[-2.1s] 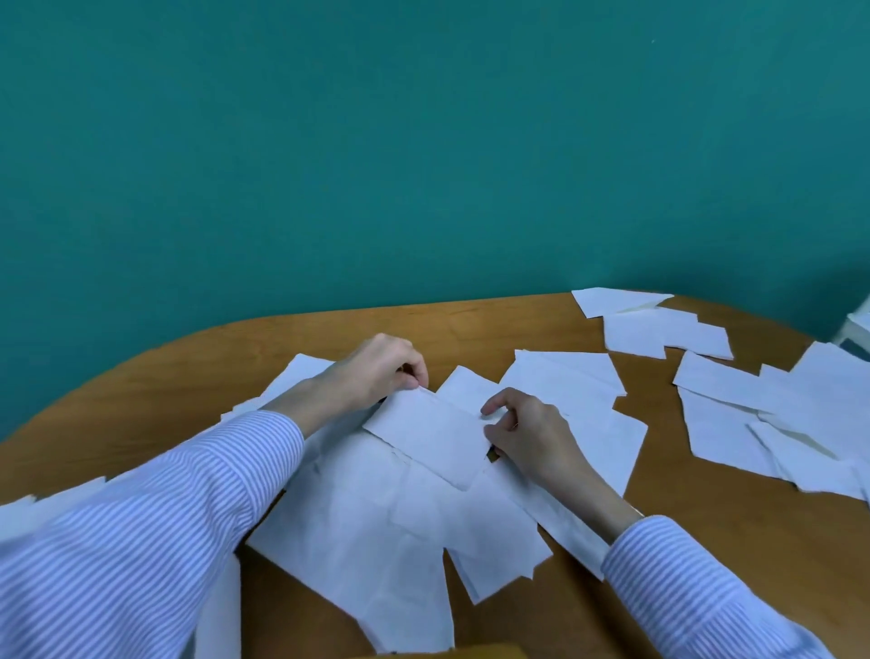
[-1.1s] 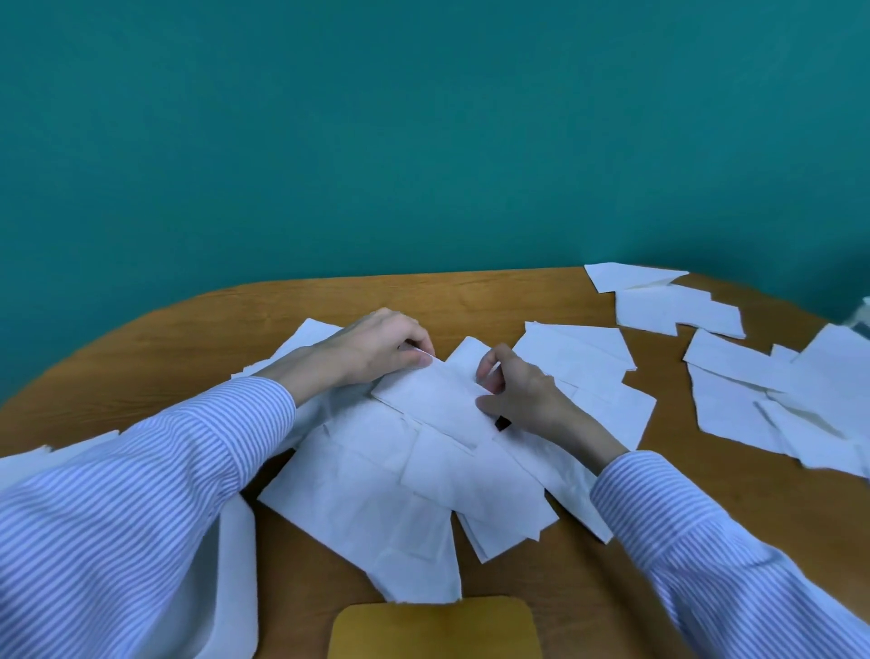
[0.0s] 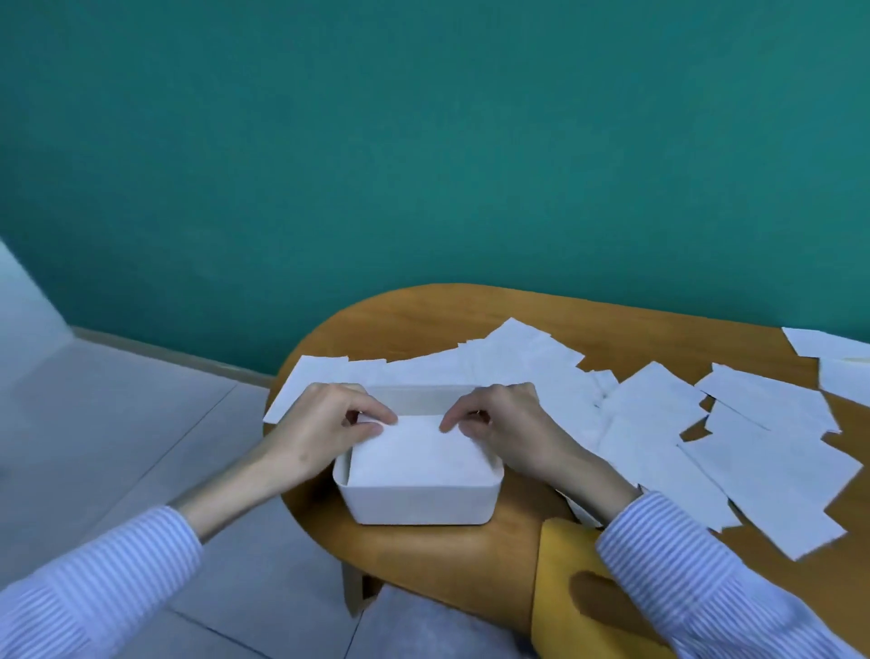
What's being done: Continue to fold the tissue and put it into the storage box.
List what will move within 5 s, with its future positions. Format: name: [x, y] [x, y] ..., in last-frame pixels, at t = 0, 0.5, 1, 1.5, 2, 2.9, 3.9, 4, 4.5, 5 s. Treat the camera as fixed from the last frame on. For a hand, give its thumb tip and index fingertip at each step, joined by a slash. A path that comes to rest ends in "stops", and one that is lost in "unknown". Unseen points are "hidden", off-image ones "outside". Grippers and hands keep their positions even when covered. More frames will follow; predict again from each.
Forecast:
white folded tissue: [419, 452] [423, 454] [427, 455] [440, 437] stops
white folded tissue: [768, 496] [768, 496] [768, 496] [768, 496] [768, 496] [804, 521] [708, 501] [703, 502] [723, 485] [700, 499]
left hand: [380, 429]/[398, 424] [412, 463]/[423, 425] [415, 465]/[428, 433] [594, 453]/[594, 405] [667, 506]/[663, 472] [782, 472]/[795, 464] [692, 451]/[690, 450] [690, 453]/[687, 450] [702, 430]/[700, 436] [679, 447]/[675, 452]
right hand: [467, 419]/[442, 429] [449, 453]/[435, 428] [453, 465]/[445, 445] [636, 470]/[626, 433] [710, 516]/[695, 503] [845, 531]/[851, 510] [751, 496]/[743, 486] [746, 497]/[739, 486] [771, 467]/[766, 459] [747, 485]/[736, 480]

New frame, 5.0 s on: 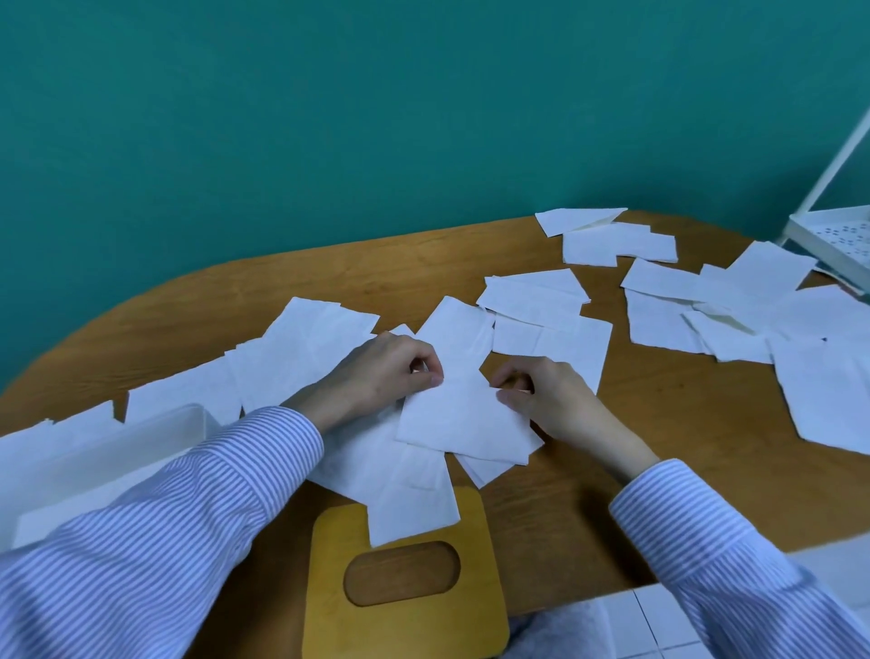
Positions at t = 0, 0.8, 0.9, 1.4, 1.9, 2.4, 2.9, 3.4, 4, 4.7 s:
white folded tissue: [465, 419] [471, 417] [473, 411] [303, 381] [94, 533] [114, 533] [131, 524] [107, 534] stops
white folded tissue: hidden hidden hidden hidden hidden hidden hidden [309, 454] [384, 464] [409, 459]
left hand: [440, 374]/[439, 381] [441, 369]/[436, 370] [439, 366]/[436, 365] [224, 335]/[233, 338] [8, 505]/[19, 512] [80, 546]/[114, 489] [98, 548]/[140, 486] [316, 475]/[329, 432] [432, 490]/[440, 447] [386, 427]/[390, 421]
right hand: [501, 387]/[493, 385] [510, 384]/[510, 386] [512, 375]/[506, 379] [348, 318]/[327, 331] [149, 447]/[114, 482] [143, 511]/[115, 488] [166, 518]/[143, 498] [380, 480]/[362, 452] [463, 478]/[448, 464] [433, 423]/[432, 423]

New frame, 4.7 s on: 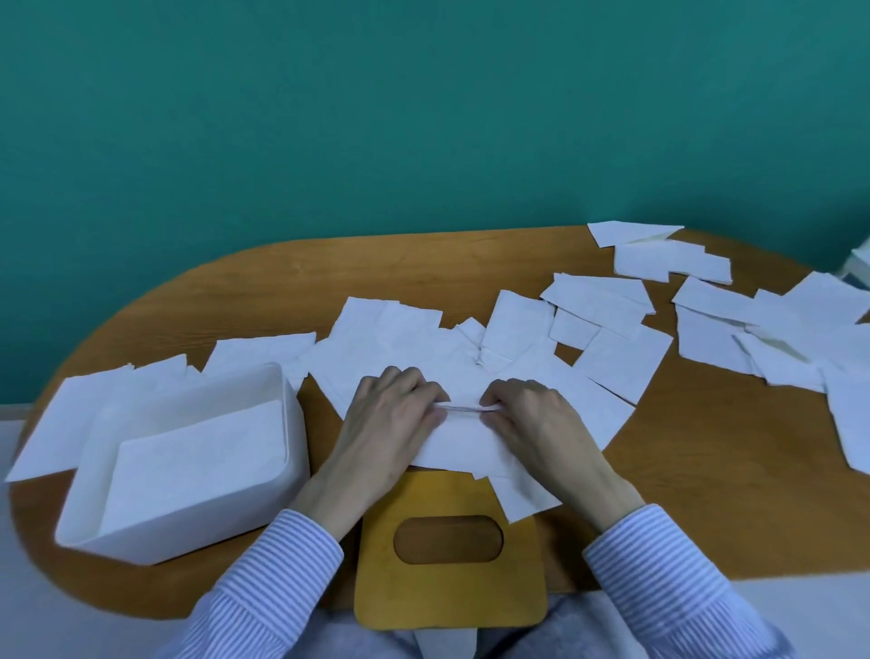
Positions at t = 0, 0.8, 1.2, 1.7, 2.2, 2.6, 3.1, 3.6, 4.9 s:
white folded tissue: [462, 438] [357, 383] [346, 364] [350, 375] [359, 348] [321, 308] [142, 464] [152, 478] [192, 449]
left hand: [442, 406]/[444, 401] [350, 340]/[353, 340] [352, 312]/[363, 313] [353, 337]/[367, 329] [354, 312]/[354, 311] [281, 271]/[292, 270] [102, 411]/[117, 411] [143, 438]/[157, 404] [291, 358]/[309, 348]
right hand: [487, 408]/[484, 408] [385, 385]/[390, 384] [378, 368]/[383, 359] [386, 363]/[398, 357] [396, 341]/[398, 337] [387, 278]/[375, 276] [228, 389]/[213, 397] [223, 413]/[199, 394] [372, 357]/[352, 363]

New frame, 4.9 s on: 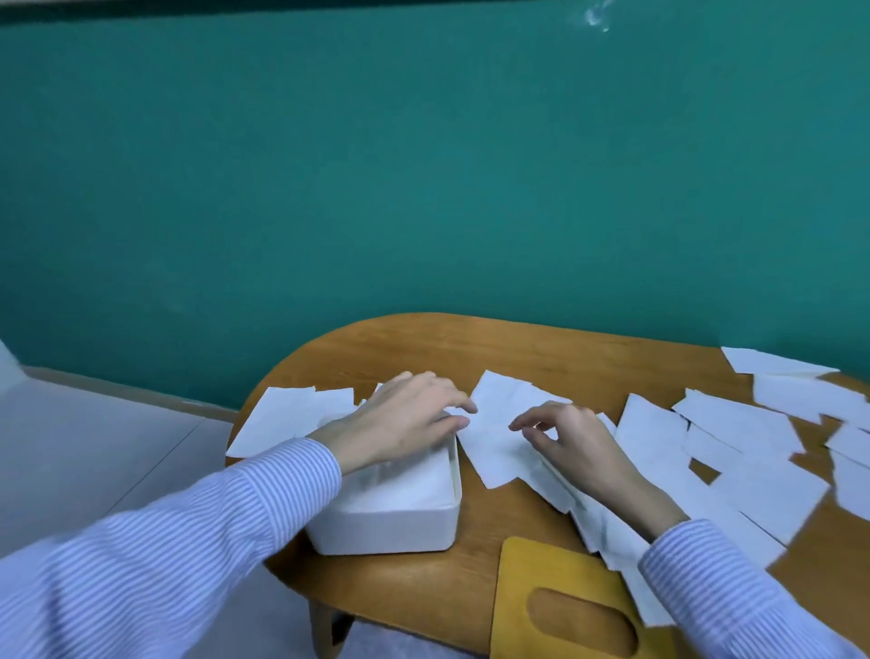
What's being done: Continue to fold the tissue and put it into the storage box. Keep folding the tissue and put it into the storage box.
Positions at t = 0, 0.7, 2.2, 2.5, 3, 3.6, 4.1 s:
white folded tissue: [496, 442] [536, 464] [651, 543] [682, 562] [634, 501] [634, 499] [661, 462]
left hand: [468, 413]/[476, 408] [517, 439]/[526, 438] [650, 489]/[636, 496] [667, 507]/[656, 513] [629, 459]/[629, 450] [624, 460]/[623, 453] [645, 418]/[649, 421]
right hand: [526, 427]/[507, 429] [577, 458]/[592, 477] [699, 522]/[675, 497] [728, 535]/[700, 523] [685, 492]/[668, 469] [672, 486]/[669, 482] [699, 437]/[698, 439]

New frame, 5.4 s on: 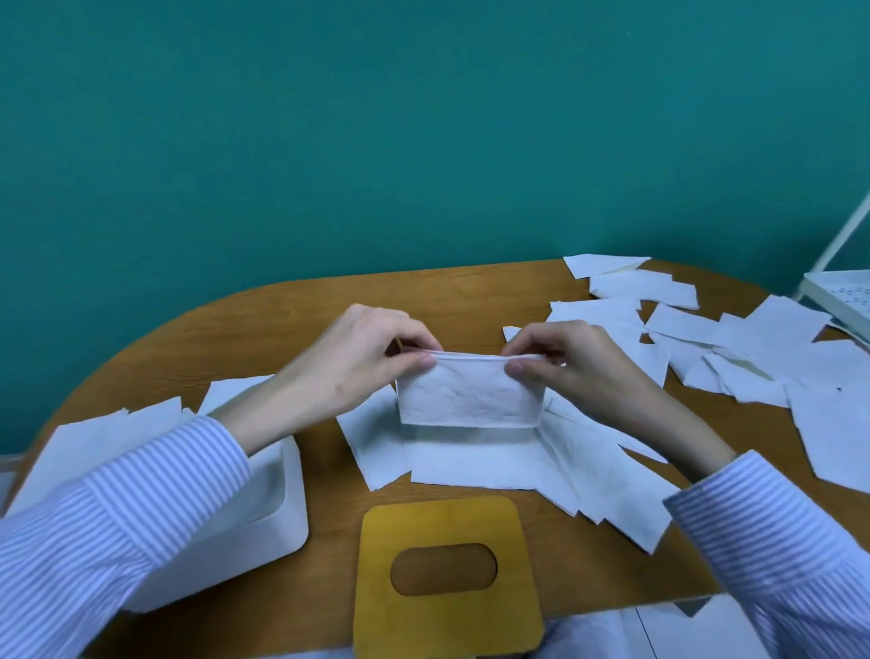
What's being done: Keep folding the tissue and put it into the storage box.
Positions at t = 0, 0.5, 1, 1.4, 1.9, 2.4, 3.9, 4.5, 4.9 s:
white folded tissue: [470, 391] [462, 456] [463, 479] [470, 475] [475, 449] [476, 455] [210, 479] [228, 499] [238, 496]
left hand: [433, 357]/[438, 358] [424, 411]/[429, 412] [435, 435]/[438, 431] [439, 439]/[436, 434] [444, 407]/[448, 407] [446, 413]/[452, 411] [117, 460]/[106, 433] [176, 518]/[199, 470] [184, 517]/[215, 475]
right hand: [509, 363]/[504, 367] [488, 418]/[484, 423] [482, 450]/[482, 436] [490, 444]/[493, 438] [497, 421]/[488, 407] [499, 431]/[486, 418] [226, 423]/[205, 420] [223, 511]/[203, 470] [238, 508]/[211, 476]

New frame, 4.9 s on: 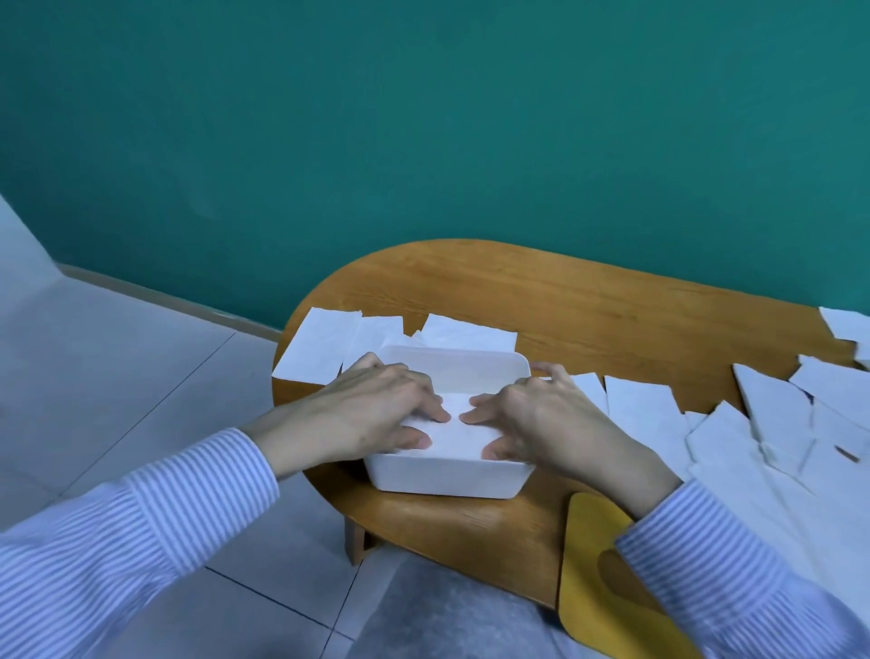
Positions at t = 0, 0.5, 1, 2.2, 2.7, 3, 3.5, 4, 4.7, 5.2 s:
white folded tissue: [455, 428] [476, 441] [476, 441] [476, 441] [476, 441] [476, 441] [476, 441] [476, 441] [476, 441] hidden
white folded tissue: hidden [657, 448] [664, 432] [644, 451] [623, 431] [623, 437] [632, 428] [660, 409] [558, 358] [463, 423]
left hand: [436, 430]/[459, 404] [605, 410]/[617, 381] [643, 453]/[638, 442] [629, 429]/[636, 417] [608, 413]/[620, 399] [609, 418]/[619, 400] [626, 400]/[628, 395] [634, 367]/[635, 368] [511, 304]/[530, 307] [418, 383]/[437, 383]
right hand: [478, 442]/[454, 403] [632, 424]/[611, 403] [671, 480]/[651, 450] [663, 447]/[658, 414] [649, 422]/[647, 403] [648, 424]/[655, 413] [661, 413]/[656, 407] [698, 384]/[694, 384] [607, 324]/[598, 328] [507, 375]/[482, 370]

